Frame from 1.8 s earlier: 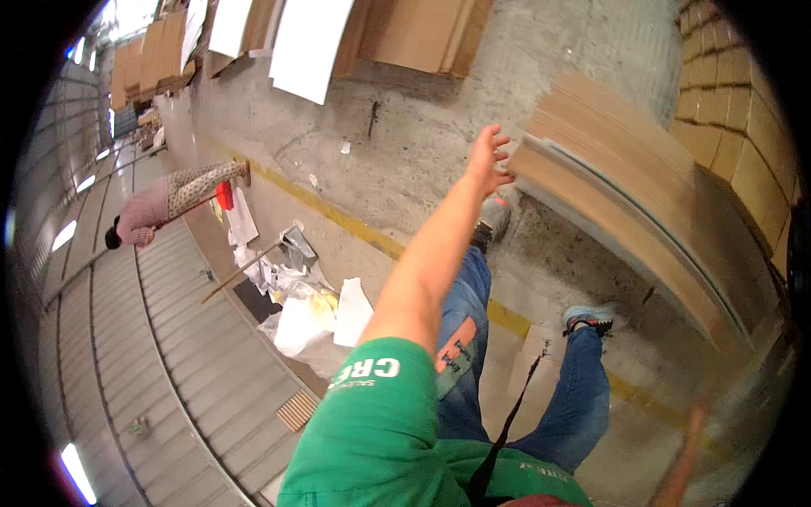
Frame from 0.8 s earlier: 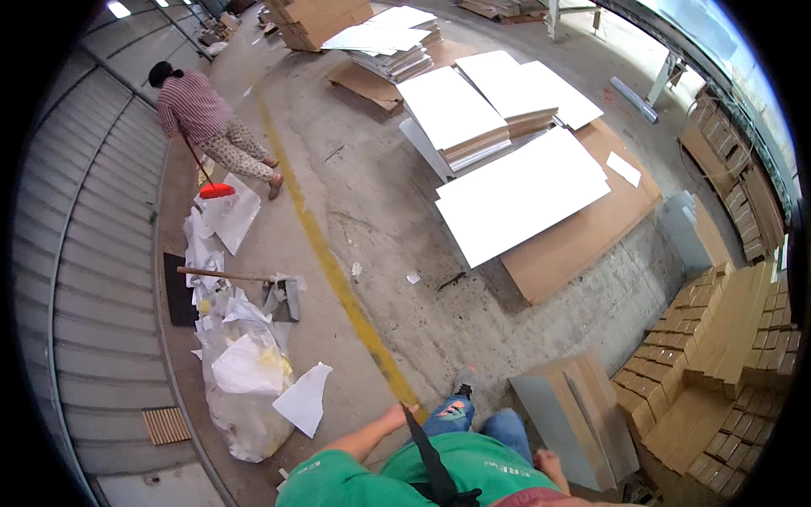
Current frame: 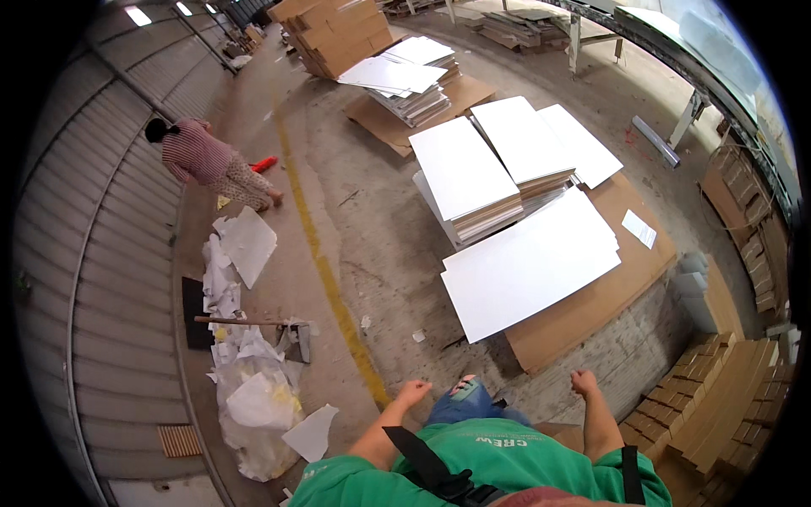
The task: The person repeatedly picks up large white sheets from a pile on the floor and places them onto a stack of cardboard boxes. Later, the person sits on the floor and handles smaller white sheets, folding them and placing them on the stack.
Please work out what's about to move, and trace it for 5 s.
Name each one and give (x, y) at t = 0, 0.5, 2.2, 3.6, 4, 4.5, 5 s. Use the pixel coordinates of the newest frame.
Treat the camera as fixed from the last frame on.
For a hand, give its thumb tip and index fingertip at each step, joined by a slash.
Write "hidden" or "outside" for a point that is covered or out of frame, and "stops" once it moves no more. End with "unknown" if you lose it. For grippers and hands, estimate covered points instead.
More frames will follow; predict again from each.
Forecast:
bundle of large white cardboard sheets: (532, 262) (532, 262) (528, 285) (517, 319) (527, 390) (469, 479) (497, 499)
left hand: (431, 385)/(426, 387) (441, 301)/(438, 307) (433, 283)/(434, 295) (394, 238)/(401, 251) (425, 247)/(429, 249) (485, 330)/(487, 322) (520, 365)/(514, 363)
right hand: (572, 373)/(573, 380) (590, 350)/(592, 355) (611, 259)/(615, 273) (669, 388)/(656, 387) (590, 472)/(587, 464) outside outside

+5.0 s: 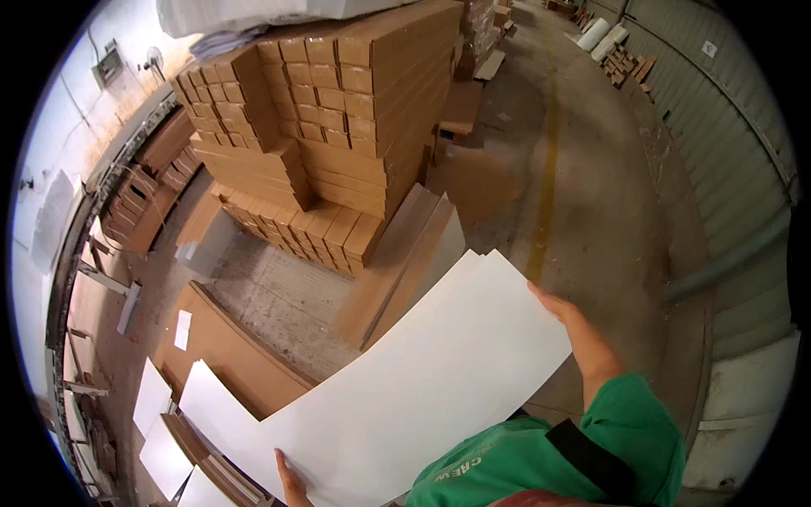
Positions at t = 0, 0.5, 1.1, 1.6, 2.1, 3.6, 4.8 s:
bundle of large white cardboard sheets: (424, 380) (464, 357) (473, 339) (455, 334) (431, 325) stops
left hand: (278, 452)/(292, 445) (359, 441)/(369, 450) (400, 398)/(407, 412) (395, 393)/(407, 401) (420, 404)/(431, 408) (407, 485)/(412, 487) (310, 481)/(320, 479)
right hand: (532, 281)/(526, 294) (505, 255)/(513, 260) (493, 248)/(503, 249) (467, 239)/(479, 232) (528, 229)/(530, 227) (414, 339)/(423, 337) (192, 375)/(192, 368)

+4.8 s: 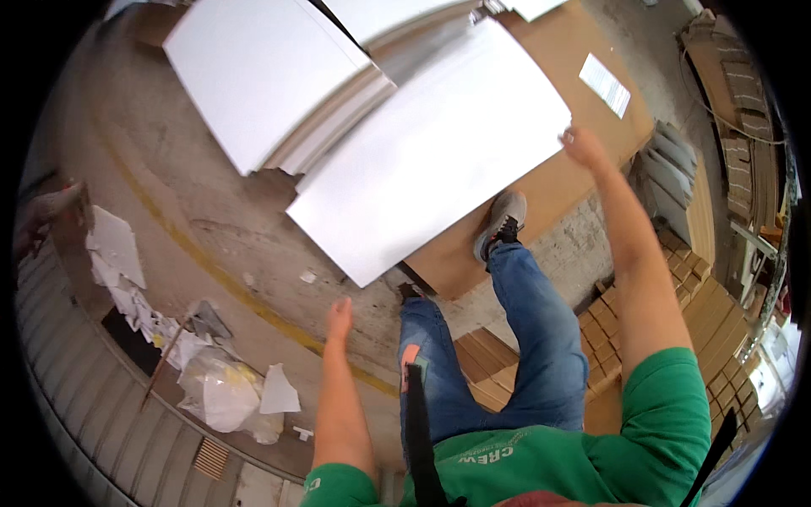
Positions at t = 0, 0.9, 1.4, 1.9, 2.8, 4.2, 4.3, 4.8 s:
bundle of large white cardboard sheets: (431, 152) (424, 174) (426, 181) (424, 181) (424, 191) (426, 203) (428, 215) (456, 292)
left hand: (348, 300)/(347, 302) (311, 237)/(322, 238) (296, 239)/(304, 244) (294, 241)/(305, 245) (297, 236)/(309, 237) (286, 239)/(298, 238) (281, 252)/(291, 253) (226, 340)/(245, 323)
right hand: (560, 137)/(566, 134) (531, 93)/(556, 97) (556, 111)/(562, 120) (544, 100)/(552, 103) (564, 117)/(570, 123) (564, 125)/(571, 131) (567, 132)/(574, 136) (634, 230)/(619, 235)

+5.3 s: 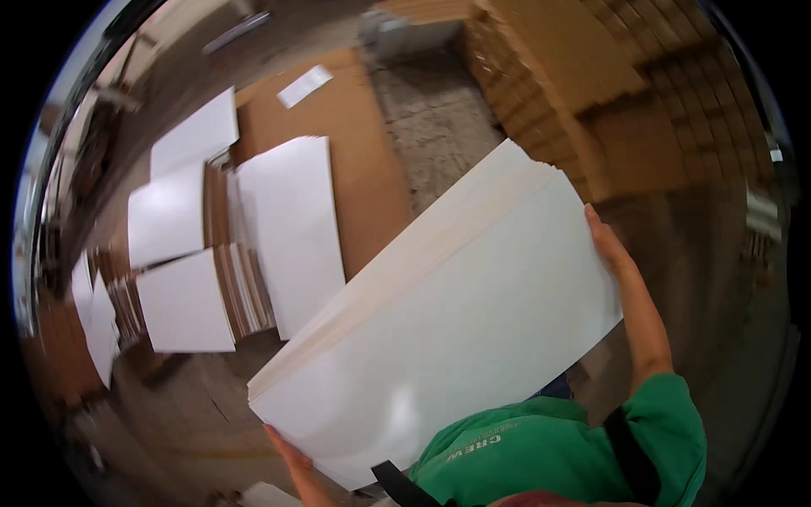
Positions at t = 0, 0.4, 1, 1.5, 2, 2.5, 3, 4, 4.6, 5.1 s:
bundle of large white cardboard sheets: (450, 317) (502, 365) (533, 374) (553, 358) (554, 357) (551, 351) (555, 307) stops
left hand: (265, 424)/(277, 409) (339, 386)/(333, 377) (451, 327)/(436, 333) (483, 348)/(469, 359) (494, 332)/(483, 350) (487, 327)/(484, 342) (481, 313)/(490, 322) (474, 434)/(479, 431) (419, 425)/(425, 426) (314, 339)/(327, 339)
right hand: (591, 206)/(581, 220) (630, 327)/(617, 330) (644, 349)/(637, 353) (635, 302)/(630, 306) (628, 281)/(627, 287) (623, 271)/(628, 270) (656, 247)/(660, 240) (578, 347)/(578, 346) (552, 302)/(560, 307) (333, 212)/(339, 205)

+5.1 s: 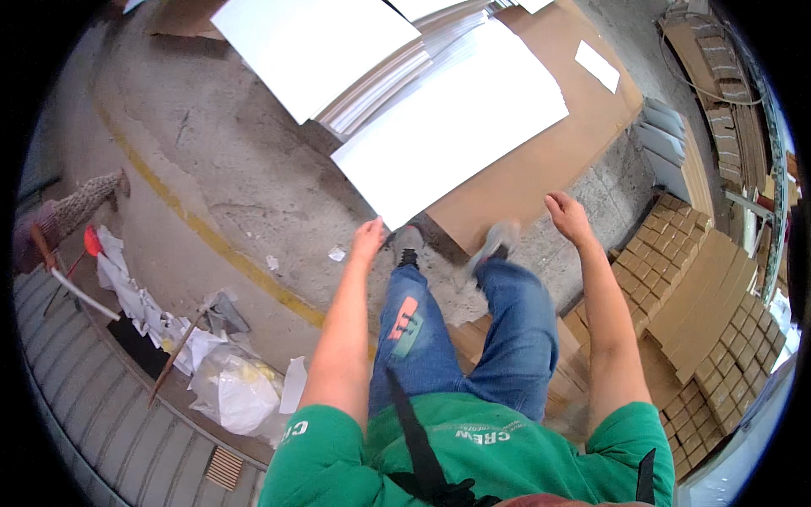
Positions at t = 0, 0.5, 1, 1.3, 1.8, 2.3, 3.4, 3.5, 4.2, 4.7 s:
bundle of large white cardboard sheets: (454, 123) (454, 123) (458, 124) (451, 130) (457, 141) (461, 172) (452, 398) (448, 404) (422, 433) (468, 423)
left hand: (382, 217)/(382, 223) (359, 200)/(350, 216) (354, 187)/(361, 196) (359, 192)/(366, 201) (364, 223)/(373, 234) (326, 242)/(337, 248) (303, 244)/(298, 238) (312, 250)/(304, 243) (399, 316)/(377, 295) (421, 342)/(396, 334)
right hand: (549, 199)/(550, 195) (551, 98)/(567, 93) (536, 67)/(551, 66) (537, 62)/(553, 67) (538, 63)/(545, 61) (567, 109)/(581, 116) (513, 417)/(500, 421) (503, 423)/(491, 426) (439, 457)/(428, 458) (492, 431)/(483, 433)

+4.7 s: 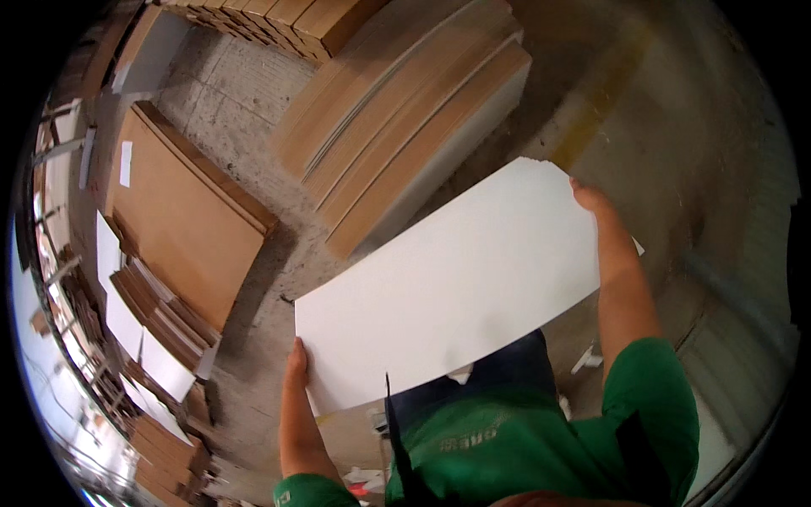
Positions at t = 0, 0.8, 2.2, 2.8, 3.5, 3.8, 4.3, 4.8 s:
bundle of large white cardboard sheets: (450, 285) (478, 192) (415, 184) (415, 184) (415, 184) (415, 184) hidden hidden
left hand: (298, 335)/(307, 346) (387, 285)/(391, 297) (413, 422)/(415, 417) (356, 434)/(356, 425) (280, 420)/(284, 412) (258, 390)/(263, 385) (130, 328)/(139, 331) (98, 225)/(99, 226)
right hand: (573, 178)/(586, 189) (560, 111)/(573, 110) (512, 300)/(514, 298) (482, 254)/(492, 255) (219, 338)/(222, 320) (277, 266)/(292, 255) (173, 101)/(183, 93) (135, 151)/(142, 140)

